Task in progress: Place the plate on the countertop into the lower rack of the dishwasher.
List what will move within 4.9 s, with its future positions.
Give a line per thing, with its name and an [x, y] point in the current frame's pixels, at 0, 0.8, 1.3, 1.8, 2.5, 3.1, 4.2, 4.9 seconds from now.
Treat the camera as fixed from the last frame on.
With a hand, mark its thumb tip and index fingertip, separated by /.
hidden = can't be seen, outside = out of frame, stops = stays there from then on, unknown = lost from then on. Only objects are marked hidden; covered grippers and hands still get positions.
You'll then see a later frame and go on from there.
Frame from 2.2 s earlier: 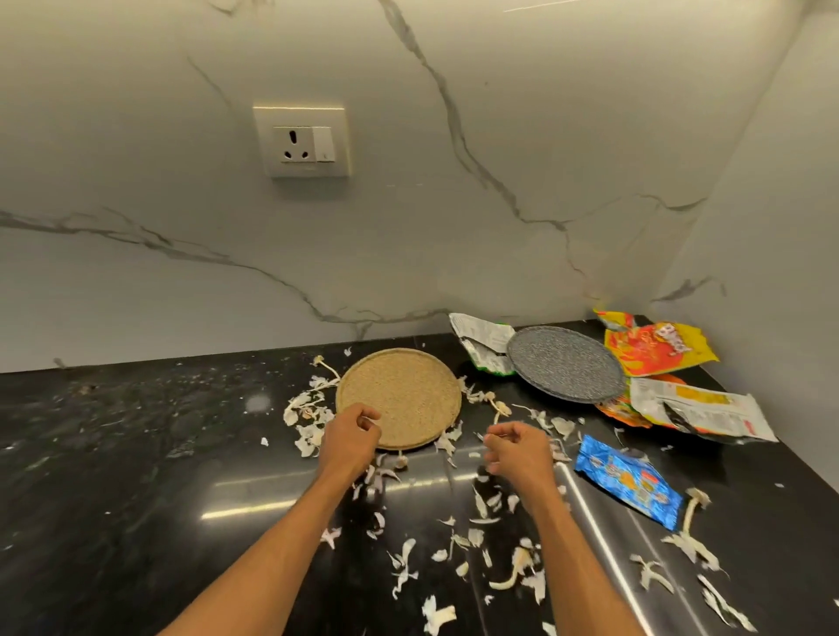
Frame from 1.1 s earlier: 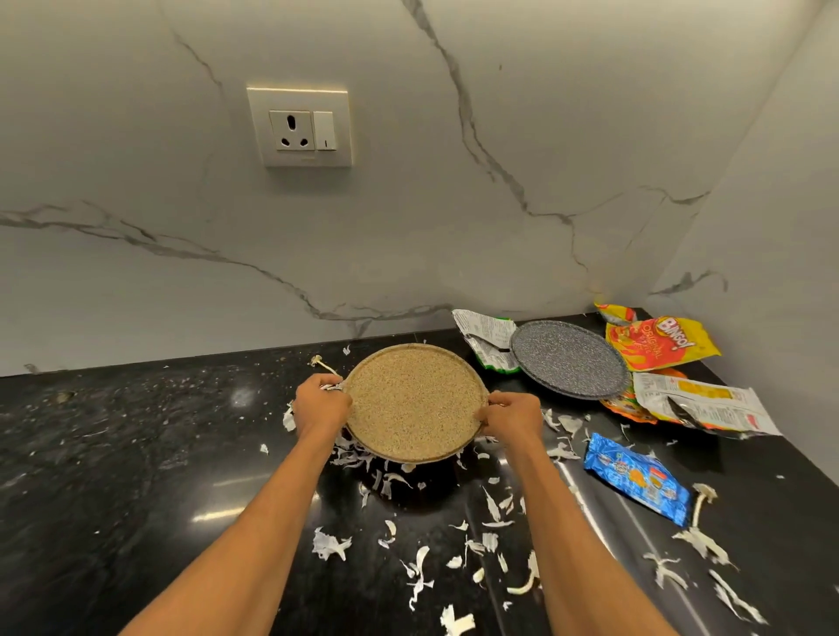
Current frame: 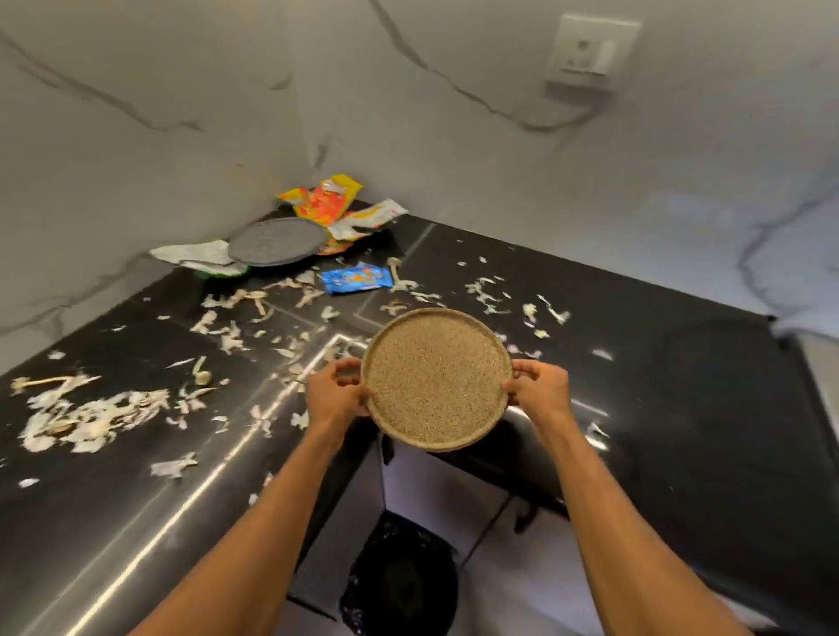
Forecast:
tan speckled plate: [437, 379] outside outside outside outside outside outside hidden
left hand: [369, 401]/[362, 372] outside outside outside outside outside outside outside
right hand: [505, 394]/[502, 373] outside outside outside outside outside outside outside

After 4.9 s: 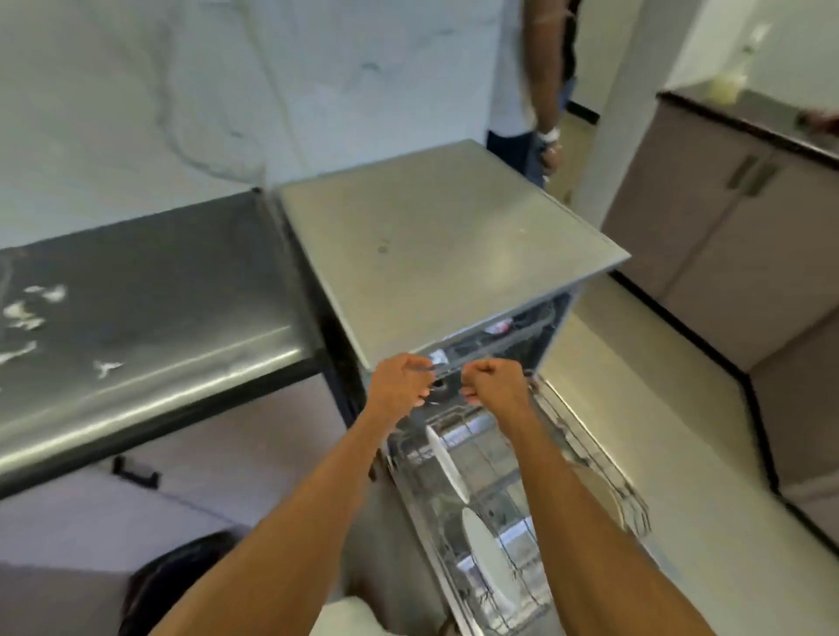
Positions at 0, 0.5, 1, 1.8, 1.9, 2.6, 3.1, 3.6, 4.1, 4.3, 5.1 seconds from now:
dark grey speckled plate: hidden outside outside outside outside outside outside outside outside outside [156, 311]
left hand: [427, 375]/[432, 367] [52, 468]/[52, 457] outside outside outside outside outside outside outside outside [50, 357]/[41, 353]
right hand: [468, 378]/[461, 381] [153, 423]/[143, 421] outside outside outside outside outside outside outside outside [205, 353]/[216, 330]

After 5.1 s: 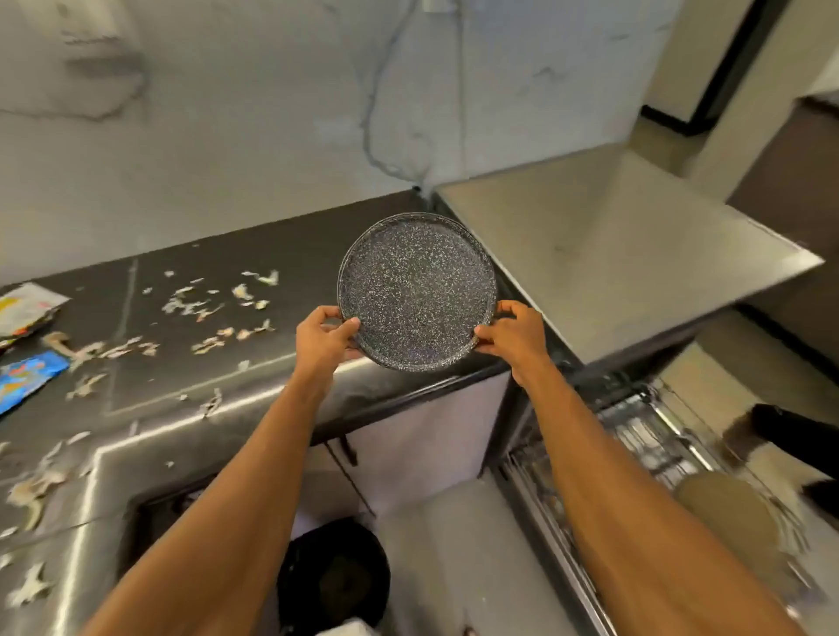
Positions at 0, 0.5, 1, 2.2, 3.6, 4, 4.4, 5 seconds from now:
dark grey speckled plate: [417, 291] [640, 306] [780, 390] [744, 403] [678, 425] [686, 426] stops
left hand: [357, 324]/[350, 320] [562, 304]/[561, 288] [707, 349]/[699, 342] [696, 377]/[695, 381] [651, 405]/[650, 396] [657, 413]/[650, 396] [667, 458]/[665, 457] [700, 574]/[699, 569]
right hand: [474, 333]/[485, 313] [683, 373]/[699, 367] [815, 467]/outside [774, 445]/[778, 449] [697, 457]/[689, 457] [698, 463]/[693, 463] [696, 501]/[694, 496] [765, 618]/[751, 606]

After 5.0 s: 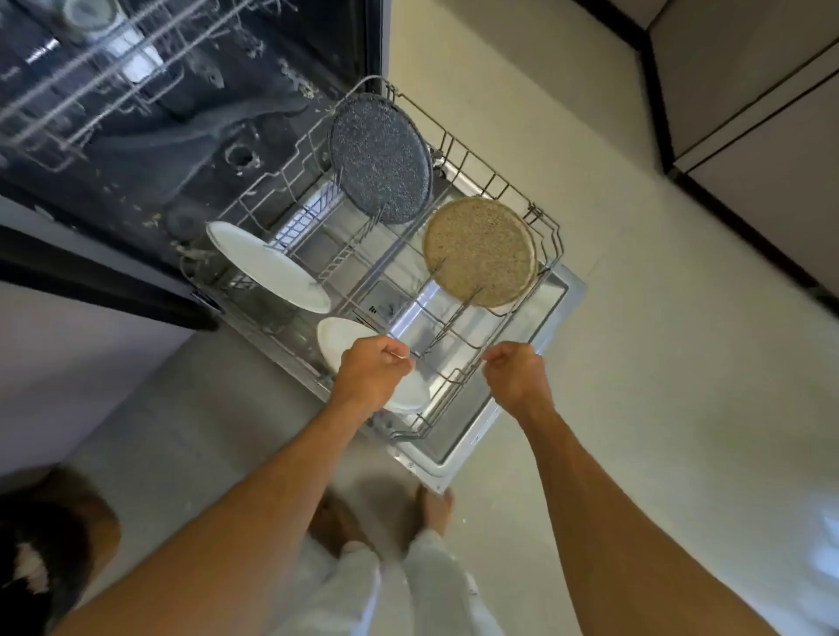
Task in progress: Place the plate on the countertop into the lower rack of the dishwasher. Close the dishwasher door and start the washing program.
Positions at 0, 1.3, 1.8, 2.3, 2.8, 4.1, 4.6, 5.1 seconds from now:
lower dishwasher wire rack: [380, 262] [365, 237] [305, 189] [260, 154] [235, 134] [255, 149] stops
left hand: [411, 362]/[409, 355] [444, 316]/[446, 314] [375, 253]/[380, 259] [304, 196]/[314, 197] [266, 163]/[267, 166] [321, 227]/[297, 214] [466, 364]/[446, 359] [504, 406]/[512, 428]
right hand: [495, 368]/[480, 362] [475, 289]/[473, 286] [421, 215]/[411, 218] [359, 158]/[343, 156] [321, 131]/[308, 126] [358, 177]/[348, 171] [505, 316]/[498, 312] [536, 363]/[552, 371]

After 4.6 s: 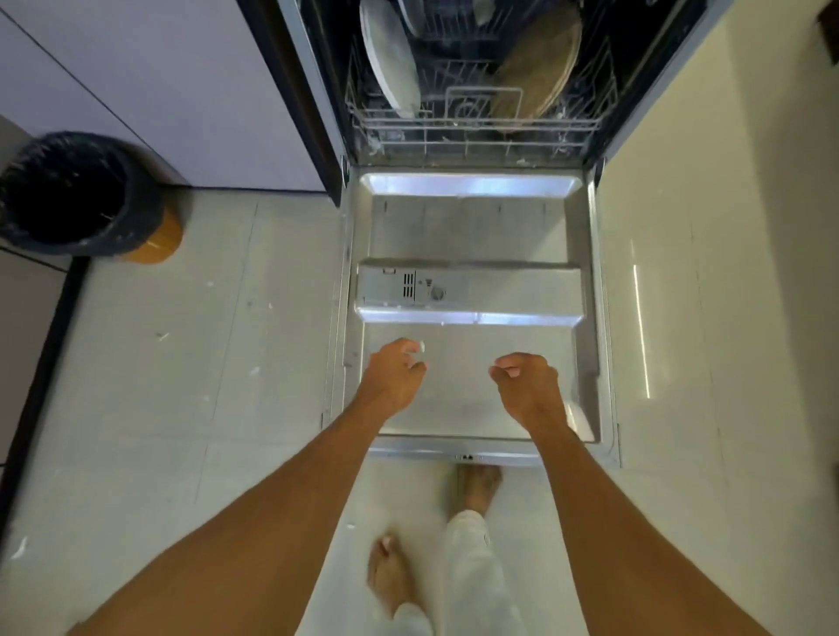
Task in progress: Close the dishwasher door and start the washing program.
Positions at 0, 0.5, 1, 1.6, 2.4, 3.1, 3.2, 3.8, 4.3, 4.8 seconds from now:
steel dishwasher door: [472, 308] [472, 308] [478, 318] [475, 331] [527, 136] outside outside [518, 1] [524, 26] [533, 22]
left hand: [422, 364]/[417, 348] [425, 449]/[411, 474] [413, 439]/[403, 459] [409, 443]/[418, 448] [418, 3]/[389, 88] outside outside outside outside outside
right hand: [494, 369]/[496, 365] [487, 453]/[491, 474] [503, 438]/[496, 443] [513, 442]/[511, 451] outside/[684, 81] outside outside outside outside outside

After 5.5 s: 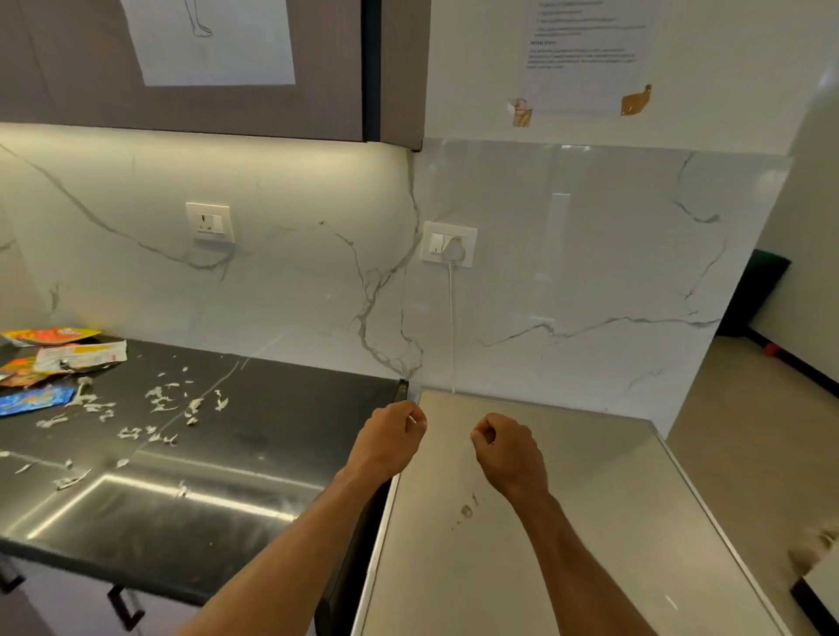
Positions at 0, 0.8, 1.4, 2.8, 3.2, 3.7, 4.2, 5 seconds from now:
left hand: [422, 419]/[425, 425] [426, 293]/[429, 264] [424, 283]/[436, 243] [428, 380]/[435, 346] [430, 523]/[437, 482] outside/[417, 621] outside outside
right hand: [478, 431]/[479, 440] [449, 293]/[454, 272] [455, 283]/[458, 252] [458, 400]/[454, 364] [462, 541]/[467, 493] outside outside outside

